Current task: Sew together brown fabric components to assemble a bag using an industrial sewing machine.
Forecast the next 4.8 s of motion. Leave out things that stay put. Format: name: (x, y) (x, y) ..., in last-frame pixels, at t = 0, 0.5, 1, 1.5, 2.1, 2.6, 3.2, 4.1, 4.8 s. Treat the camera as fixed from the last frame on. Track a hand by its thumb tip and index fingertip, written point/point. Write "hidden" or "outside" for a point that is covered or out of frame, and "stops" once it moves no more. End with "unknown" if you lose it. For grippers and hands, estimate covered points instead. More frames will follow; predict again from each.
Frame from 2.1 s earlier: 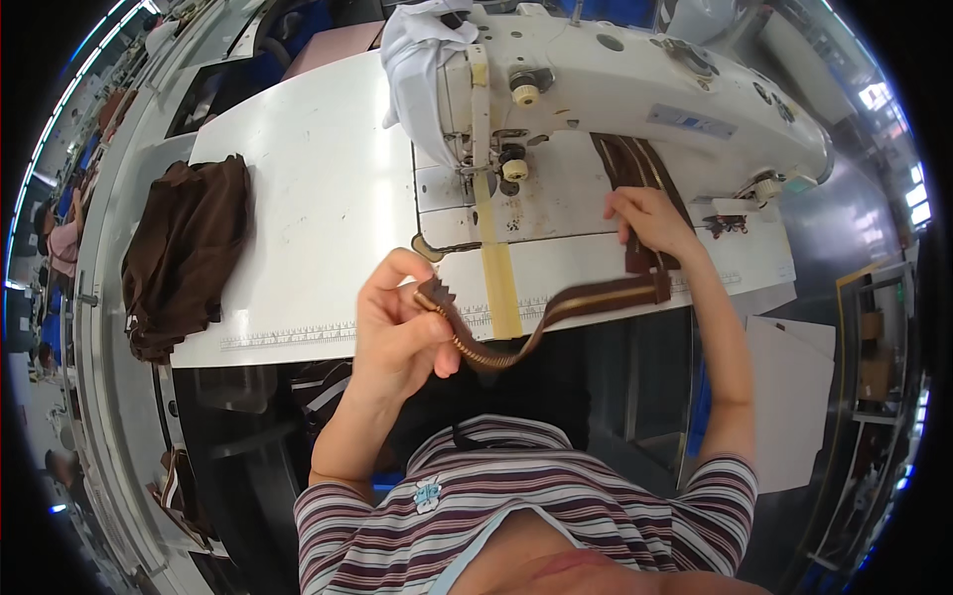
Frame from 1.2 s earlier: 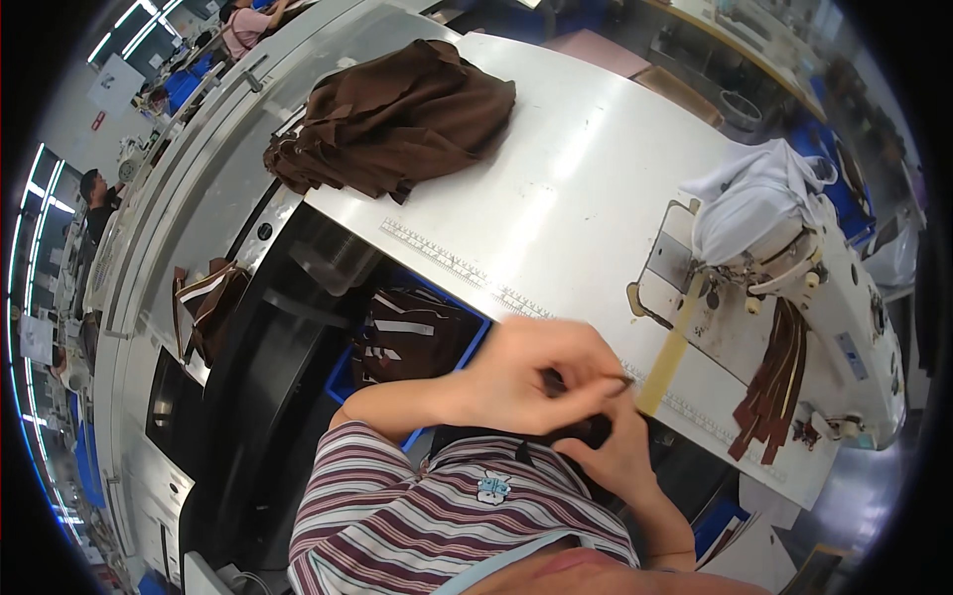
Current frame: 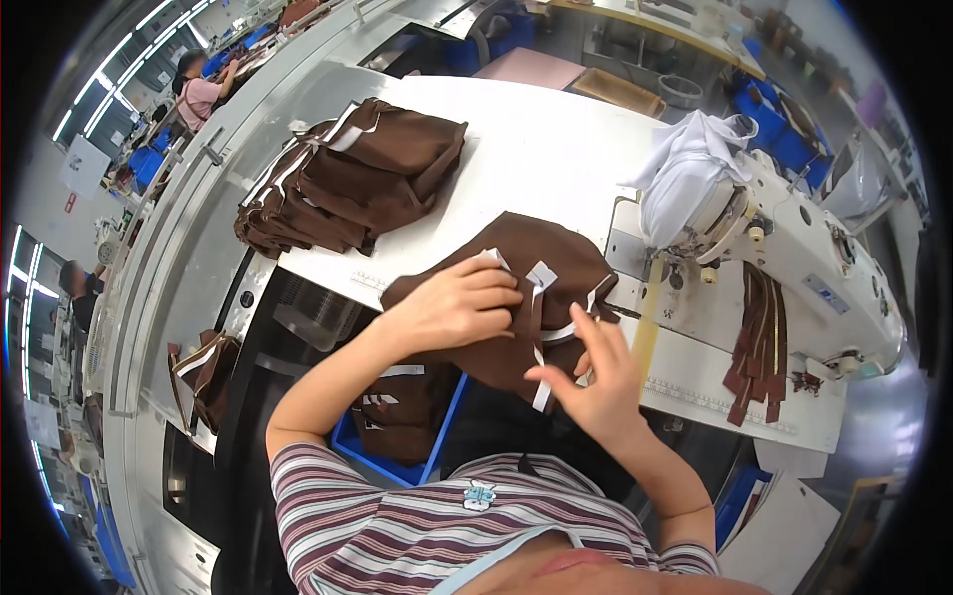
brown zipper with gold teeth: hidden hidden hidden (625, 310) hidden hidden hidden (628, 342) (625, 342)
brown fabric bag with white stripes: (514, 297) (473, 254) (480, 281) (517, 299) (519, 326) (521, 339) (519, 341) (536, 356) (536, 355)
left hand: (509, 331)/(497, 314) (519, 123)/(532, 119) (590, 276)/(586, 253) (571, 272)/(599, 245) (575, 260)/(609, 255) (594, 313)/(636, 323) (499, 233)/(520, 233) (634, 279)/(633, 276) (631, 279)/(628, 273)
right hand: (536, 373)/(570, 314) (513, 467)/(501, 431) (602, 407)/(578, 384) (564, 333)/(577, 331) (575, 352)/(584, 362) (585, 373)/(592, 378) (562, 382)/(566, 372) (645, 292)/(642, 294) (643, 294)/(646, 291)

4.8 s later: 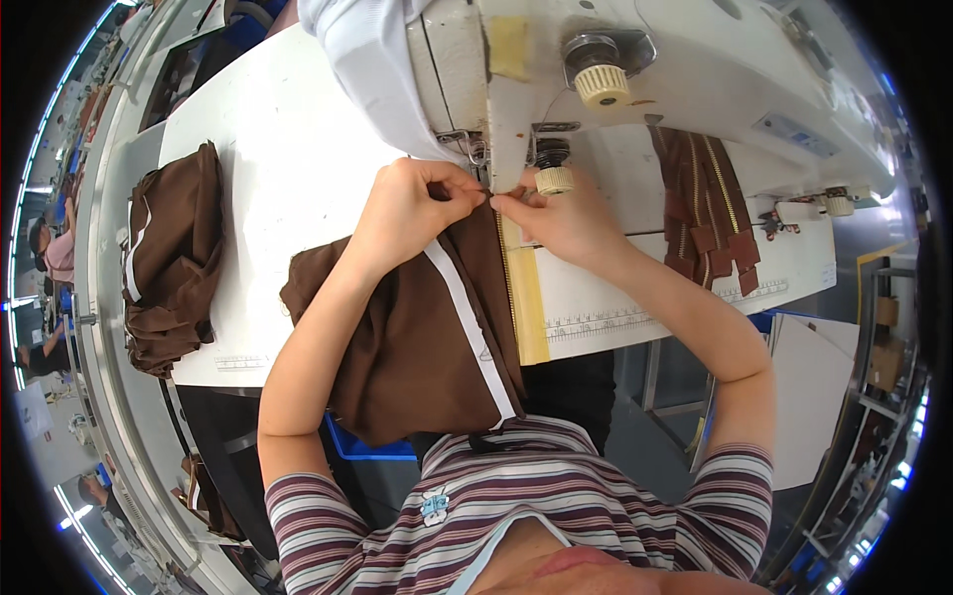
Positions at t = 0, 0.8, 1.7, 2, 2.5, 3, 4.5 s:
brown zipper with gold teeth: (506, 280) (510, 276) (500, 284) (505, 273) (511, 271) (504, 251) (518, 284)
brown fabric bag with white stripes: (424, 327) (415, 311) (374, 295) (345, 255) (381, 283) (374, 242) (323, 167)
left hand: (473, 198)/(469, 190) (459, 161)/(459, 136) (411, 361)/(424, 351) (351, 324)/(364, 315) (475, 392)/(493, 379) (470, 330)/(486, 315) (450, 216)/(471, 194)
right hand: (499, 208)/(507, 198) (521, 220)/(503, 191) (523, 357)/(514, 350) (538, 360)/(524, 353) (543, 365)/(531, 352) (537, 341)/(528, 319) (524, 243)/(505, 226)

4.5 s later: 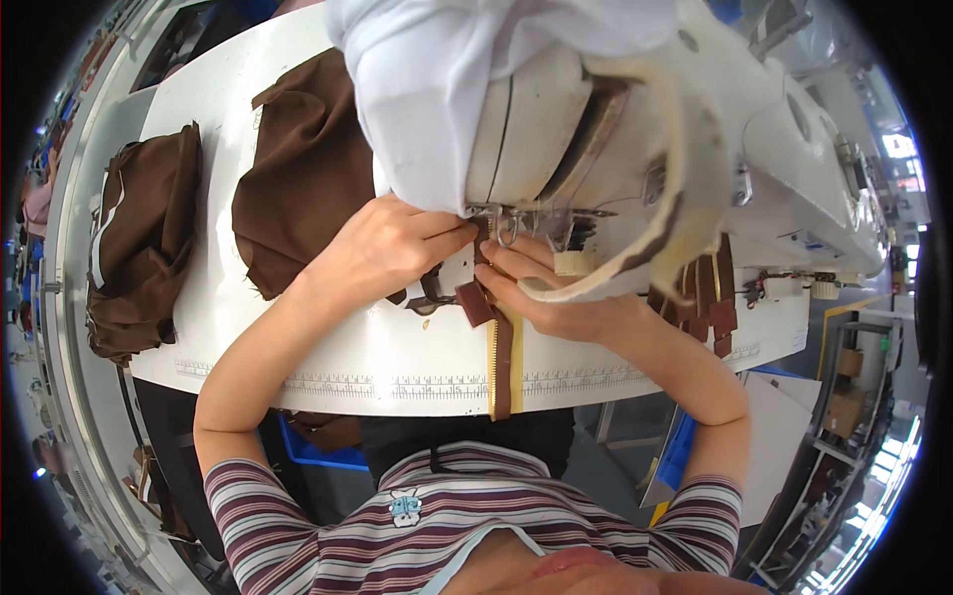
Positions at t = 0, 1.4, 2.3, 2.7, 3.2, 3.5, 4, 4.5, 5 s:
brown zipper with gold teeth: (499, 330) (501, 245) (487, 279) (486, 344) (484, 349) (484, 349) (488, 348) (478, 328) (475, 321)
brown fabric bag with white stripes: (310, 178) (321, 90) (315, 289) (356, 315) (368, 317) (369, 317) (347, 306) (338, 273) (336, 264)
left hand: (437, 250)/(463, 231) (403, 133)/(425, 123) (411, 343)/(416, 317) (447, 250)/(448, 231) (451, 257)/(457, 245) (448, 255)/(462, 249) (444, 294)/(470, 261) (443, 251)/(464, 221) (435, 222)/(459, 202)
right hand: (509, 288)/(493, 269) (495, 318)/(495, 284) (464, 316)/(437, 300) (494, 297)/(472, 278) (492, 311)/(484, 289) (492, 309)/(487, 290) (502, 319)/(492, 282) (487, 291)/(480, 244) (489, 277)/(486, 205)

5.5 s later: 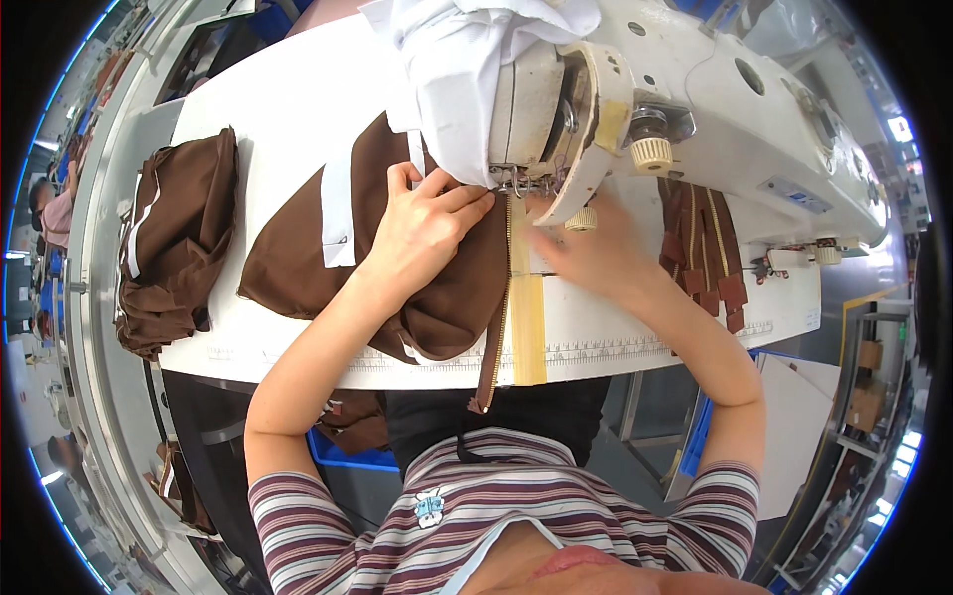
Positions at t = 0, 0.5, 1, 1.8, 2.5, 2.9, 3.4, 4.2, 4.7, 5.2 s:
brown zipper with gold teeth: (500, 297) (499, 307) (496, 308) (510, 303) (507, 295) (504, 296) (513, 301) (507, 273) (503, 250) (503, 222)
brown fabric bag with white stripes: (369, 245) (374, 236) (377, 247) (376, 252) (373, 246) (346, 229) (377, 284) (376, 244) (350, 191) (331, 147)
left hand: (465, 217)/(481, 197) (480, 349)/(460, 318) (490, 237)/(497, 209) (483, 235)/(498, 209) (434, 416)/(417, 383) (324, 162)/(308, 171) (468, 425)/(476, 413) (480, 358)/(490, 346) (469, 293)/(488, 275) (472, 231)/(478, 224)
right hand: (532, 231)/(538, 202) (536, 362)/(517, 339) (508, 388)/(494, 378) (526, 400)/(516, 388) (517, 398)/(508, 390) (520, 401)/(509, 390) (535, 413)/(523, 407) (529, 374)/(521, 356) (527, 308)/(518, 285) (528, 258)/(510, 243)

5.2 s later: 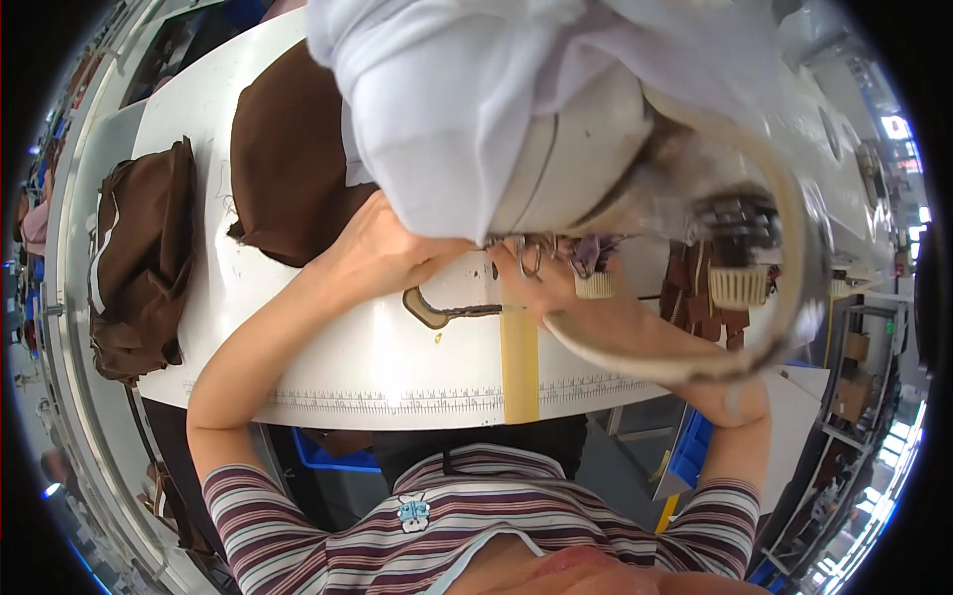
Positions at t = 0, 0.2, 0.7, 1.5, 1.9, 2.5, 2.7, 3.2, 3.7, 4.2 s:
brown zipper with gold teeth: (498, 242) (498, 229) (494, 224) (437, 236) (384, 349) hidden hidden hidden hidden hidden
brown fabric bag with white stripes: (295, 156) (310, 142) (311, 148) (310, 267) (302, 341) (322, 432) hidden hidden hidden hidden
brown zipper with gold teeth: hidden hidden hidden hidden hidden hidden hidden (586, 263) (571, 243) (596, 271)
left hand: (462, 251)/(469, 244) (468, 246)/(479, 237) (466, 248)/(482, 240) (406, 341)/(406, 329) (239, 290)/(188, 278) (297, 458)/(291, 448) (359, 426)/(382, 433) (603, 210)/(608, 219) (542, 328)/(559, 299) (534, 352)/(548, 307)
right hand: (525, 280)/(506, 264) (538, 267)/(525, 255) (533, 251)/(516, 237) (426, 331)/(418, 313) (438, 406)/(425, 402) (571, 342)/(573, 324) (683, 276)/(701, 275) (630, 327)/(637, 310) (568, 161)/(574, 152) (663, 114)/(639, 119)

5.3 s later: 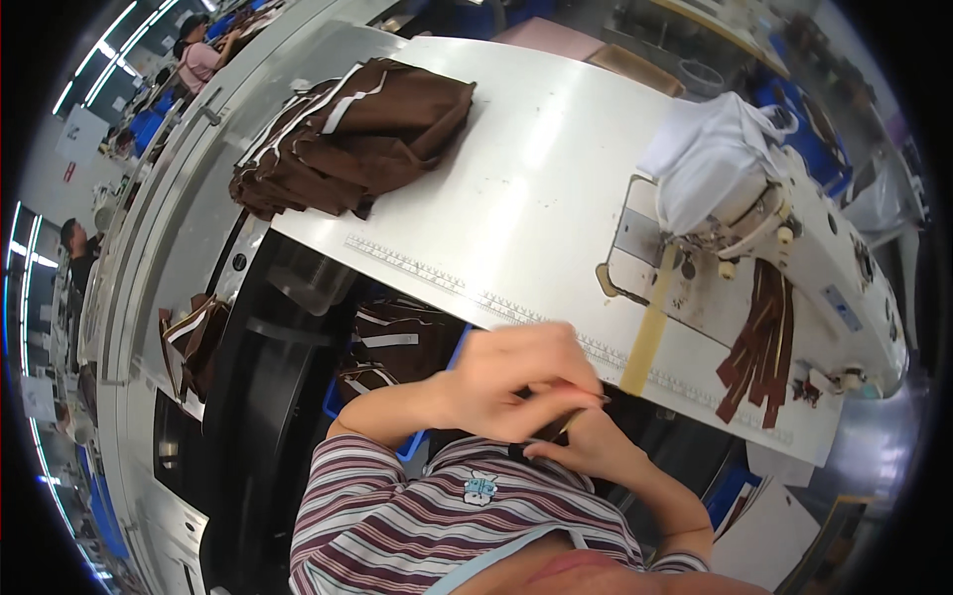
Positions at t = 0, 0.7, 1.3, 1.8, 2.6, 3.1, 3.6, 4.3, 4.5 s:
brown zipper with gold teeth: (573, 416) (564, 347) (485, 305) (618, 391) (598, 397) (588, 400) (585, 402) (631, 341) (631, 341)
brown fabric bag with white stripes: (380, 126) (424, 132) (465, 176) (515, 258) (519, 263) (492, 287) (516, 296) (540, 320) (541, 319)
left hand: (585, 398)/(590, 393) (393, 141)/(381, 134) (288, 152)/(268, 134) (474, 276)/(486, 247) (546, 170)/(565, 173) (540, 252)/(556, 239) (633, 253)/(632, 248) (651, 260)/(652, 256) (651, 263)/(651, 257)
right hand: (531, 443)/(538, 407) (566, 356)/(563, 346) (509, 246)/(499, 239) (623, 374)/(602, 357) (578, 296)/(611, 285) (573, 290)/(582, 290) (588, 399)/(581, 381) (653, 273)/(648, 274) (653, 272)/(651, 274)

